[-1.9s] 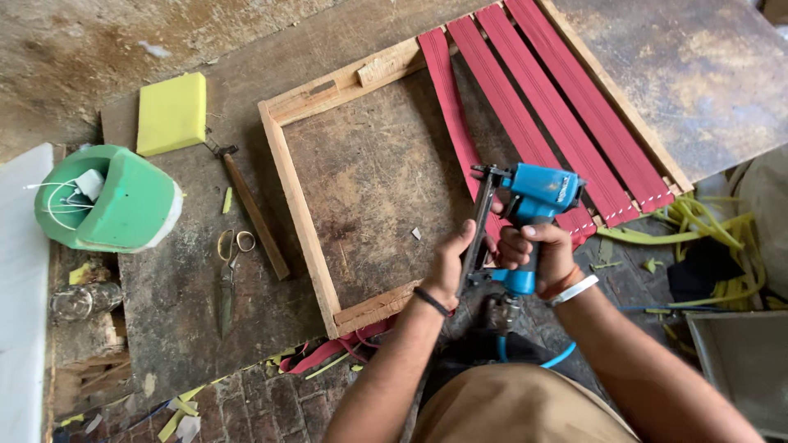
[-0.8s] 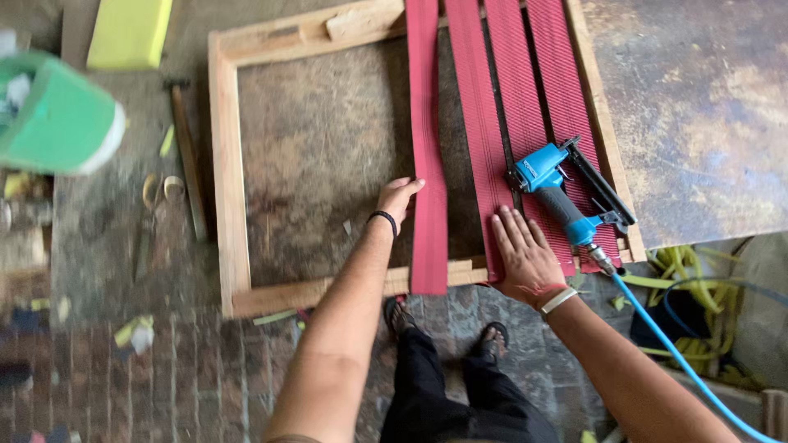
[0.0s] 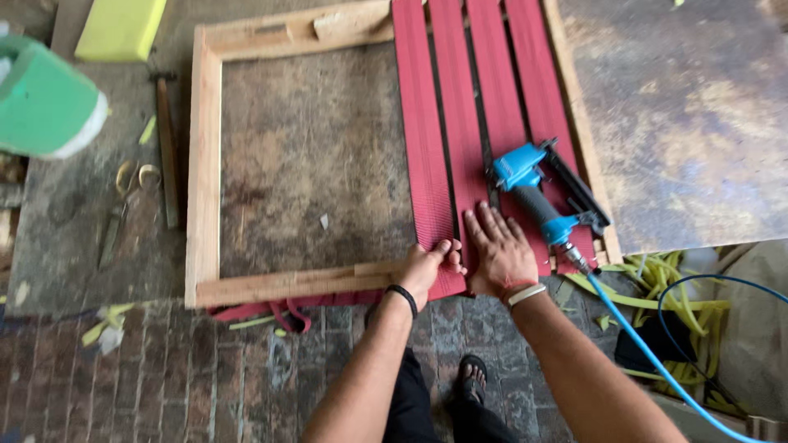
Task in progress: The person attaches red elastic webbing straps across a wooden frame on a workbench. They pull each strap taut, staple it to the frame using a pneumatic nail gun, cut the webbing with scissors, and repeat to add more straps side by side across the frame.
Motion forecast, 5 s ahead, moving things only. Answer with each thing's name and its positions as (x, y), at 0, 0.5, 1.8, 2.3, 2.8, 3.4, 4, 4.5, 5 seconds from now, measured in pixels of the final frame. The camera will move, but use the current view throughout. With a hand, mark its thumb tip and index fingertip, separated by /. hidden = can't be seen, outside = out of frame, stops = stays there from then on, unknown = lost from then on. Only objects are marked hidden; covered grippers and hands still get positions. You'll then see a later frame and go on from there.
blue pneumatic staple gun: (542, 191) (542, 191) (497, 323) (484, 327) (469, 328) (555, 207) (544, 156) stops
red elastic webbing strap: (422, 135) (426, 174) (428, 171) (432, 175) (432, 173) (420, 149) (404, 132) stops
left hand: (447, 238)/(459, 247) (451, 285)/(459, 296) (474, 312)/(478, 321) (479, 314)/(472, 337) (479, 323)/(476, 323) (441, 318)/(444, 313) (365, 274)/(370, 269) (307, 244)/(313, 238) (196, 194)/(186, 188)
right hand: (460, 267)/(469, 207) (457, 280)/(469, 206) (486, 342)/(504, 336) (476, 350)/(497, 355) (464, 352)/(488, 357) (558, 248)/(574, 205) (457, 179)/(454, 142) (412, 193)/(418, 150) (345, 240)/(368, 201)

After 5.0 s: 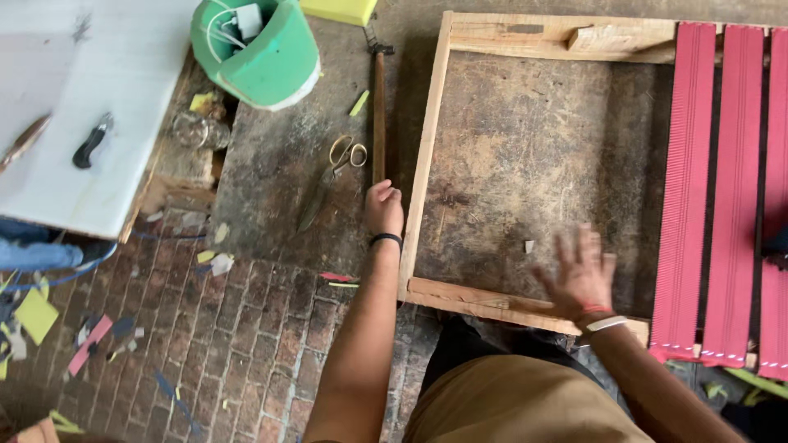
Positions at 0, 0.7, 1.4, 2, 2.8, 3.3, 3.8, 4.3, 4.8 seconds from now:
brass-handled scissors: (329, 176) (330, 204) (720, 383) outside (759, 365) (737, 359) (739, 360) (742, 360) (720, 349)
red elastic webbing strap: (685, 191) (685, 191) (685, 191) (685, 191) (685, 191) (685, 191) (685, 191) (685, 191) (676, 238)
red elastic webbing strap: hidden hidden hidden hidden (668, 371) (664, 366) (668, 370) (632, 381) (626, 389)
left hand: (393, 182)/(382, 172) (334, 215)/(330, 214) (638, 367)/(651, 353) (736, 418)/(748, 409) (660, 370)/(646, 358) (657, 368)/(644, 355) (652, 362)/(640, 351) (609, 336)/(582, 330) (615, 341)/(598, 339)
right hand: (533, 267)/(561, 231) (527, 311)/(532, 294) (777, 416)/(738, 379) outside/(779, 435) outside (768, 398)/(777, 382) (775, 401)/(781, 378) (779, 397)/(782, 382) (746, 383)/(748, 369)

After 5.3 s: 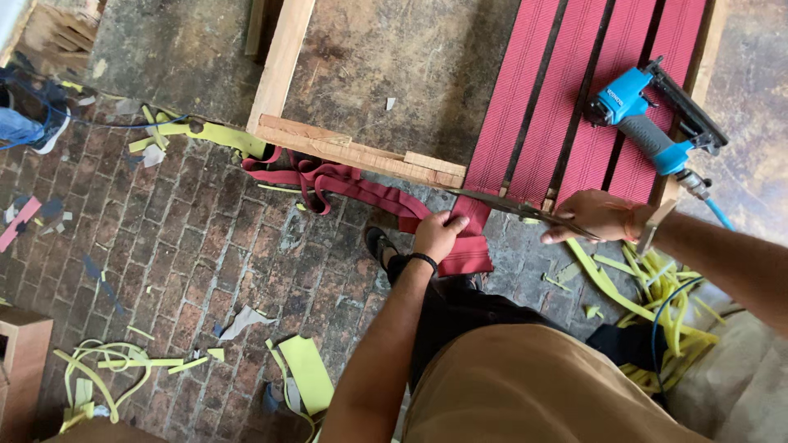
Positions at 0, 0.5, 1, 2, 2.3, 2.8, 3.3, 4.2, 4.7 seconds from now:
blue pneumatic staple gun: (649, 119) (649, 119) (649, 119) (649, 119) (649, 119) (649, 119) (649, 119) (621, 47) (629, 31)
brass-handled scissors: (527, 212) (467, 187) (254, 83) (225, 13) stops
red elastic webbing strap: (512, 89) (529, 46) stops
red elastic webbing strap: hidden (395, 231) (100, 19) (249, 168) (316, 98) outside (451, 50) (478, 41) (463, 45)
red elastic webbing strap: (465, 256) (358, 217) outside (174, 61) stops
left hand: (467, 219)/(459, 222) (342, 184)/(346, 188) outside (229, 107)/(250, 114) (312, 19)/(326, 26) outside outside outside outside
right hand: (542, 241)/(566, 243) (488, 220)/(507, 222) (286, 108)/(312, 98) (290, 93)/(289, 84) (363, 115)/(344, 115) (420, 107)/(431, 83) (471, 49)/(484, 31) (584, 79)/(609, 37) outside

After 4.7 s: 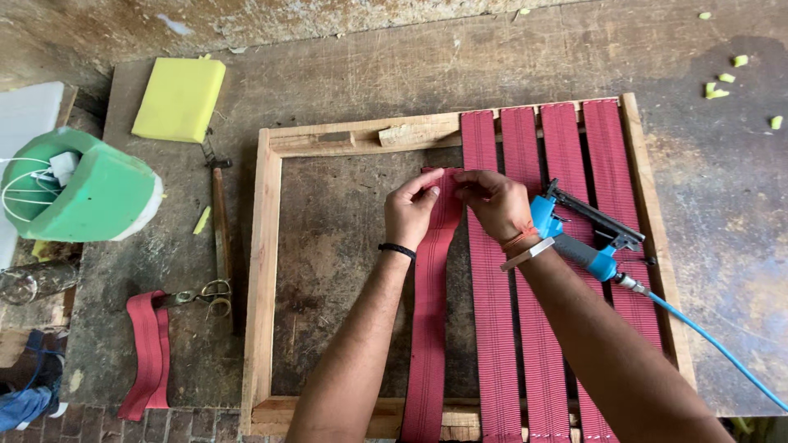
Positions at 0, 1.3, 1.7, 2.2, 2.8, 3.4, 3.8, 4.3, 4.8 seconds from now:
blue pneumatic staple gun: (576, 234) (548, 211) (485, 123) (473, 123) (465, 123) (499, 161) (493, 173) stops
red elastic webbing strap: (431, 289) (444, 254) (444, 247) (445, 246) (422, 243) stops
red elastic webbing strap: (149, 353) (149, 353) (149, 353) (149, 353) (149, 353) (149, 353) (148, 327) (155, 330) (167, 320)
left hand: (438, 189)/(440, 171) (442, 130)/(440, 127) (445, 130)/(442, 126) (437, 129)/(436, 115) (409, 126)/(409, 114) (331, 251)/(327, 243) (181, 351)/(120, 368) (184, 363)/(130, 376) (201, 361)/(164, 363)
right hand: (461, 194)/(459, 175) (543, 243)/(560, 211) (478, 146)/(484, 153) (468, 143)/(475, 149) (457, 144)/(468, 149) (490, 198)/(498, 152) (359, 292)/(355, 274) (308, 340)/(305, 326) (305, 347)/(306, 336)

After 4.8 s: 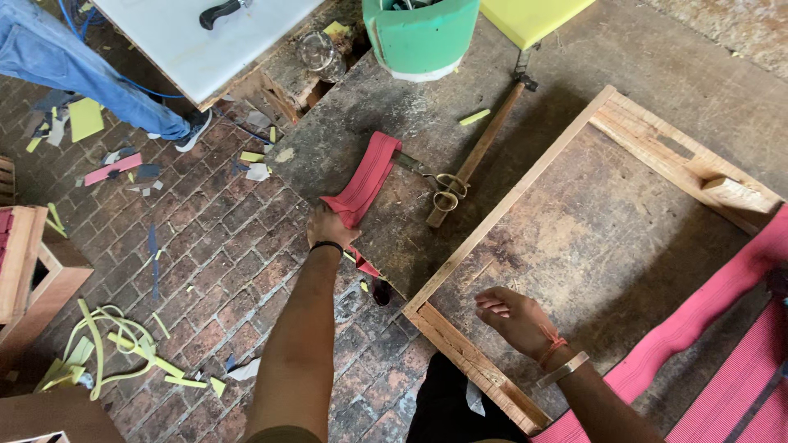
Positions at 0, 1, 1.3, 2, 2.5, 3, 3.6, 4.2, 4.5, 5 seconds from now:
blue pneumatic staple gun: (781, 295) (781, 295) (781, 295) (781, 295) (781, 295) (781, 295) outside outside outside outside
red elastic webbing strap: (366, 181) (556, 301) (682, 352) (599, 344) (613, 356) (614, 358) (618, 320) (622, 316) (616, 317) (612, 316)
left hand: (362, 234)/(334, 210) (494, 419)/(515, 366) outside/(653, 405) (654, 226)/(638, 214) (696, 291)/(717, 278) (699, 285)/(710, 280) (729, 209)/(729, 205) (738, 207)/(744, 213) (728, 215)/(733, 208) (702, 197)/(715, 188)
right hand: (479, 312)/(478, 300) (611, 214)/(607, 181) (723, 248)/(735, 212) (648, 317)/(670, 286) (727, 300)/(737, 285) (721, 297)/(732, 282) (748, 372)/outside outside (779, 254)/(779, 266) (763, 243)/(764, 252)

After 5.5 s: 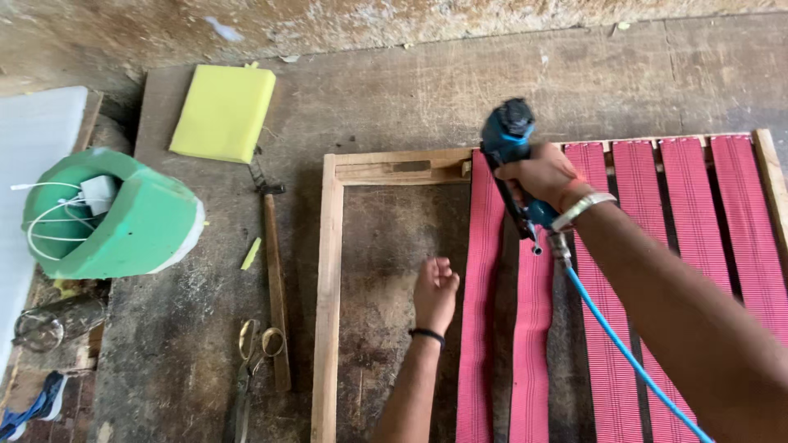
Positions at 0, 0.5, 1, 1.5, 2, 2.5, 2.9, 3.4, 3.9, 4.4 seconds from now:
blue pneumatic staple gun: (515, 158) (519, 155) (655, 256) (708, 359) (708, 359) (708, 359) (708, 359) (676, 319) outside outside
red elastic webbing strap: (532, 302) (532, 302) (532, 302) (548, 336) (542, 308) (537, 326) (535, 310) (542, 321) stops
red elastic webbing strap: (478, 302) (480, 305) (481, 320) (470, 326) stops
left hand: (454, 273)/(446, 263) (475, 302)/(462, 287) (496, 312)/(484, 293) (562, 353)/(578, 353) (549, 404)/(562, 420) outside (546, 432)/outside outside outside outside
right hand: (499, 172)/(510, 183) (503, 167)/(511, 174) (639, 274)/(662, 231) outside/(600, 423) outside/(589, 388) outside/(591, 390) outside/(586, 386) (632, 308)/(686, 262) outside outside

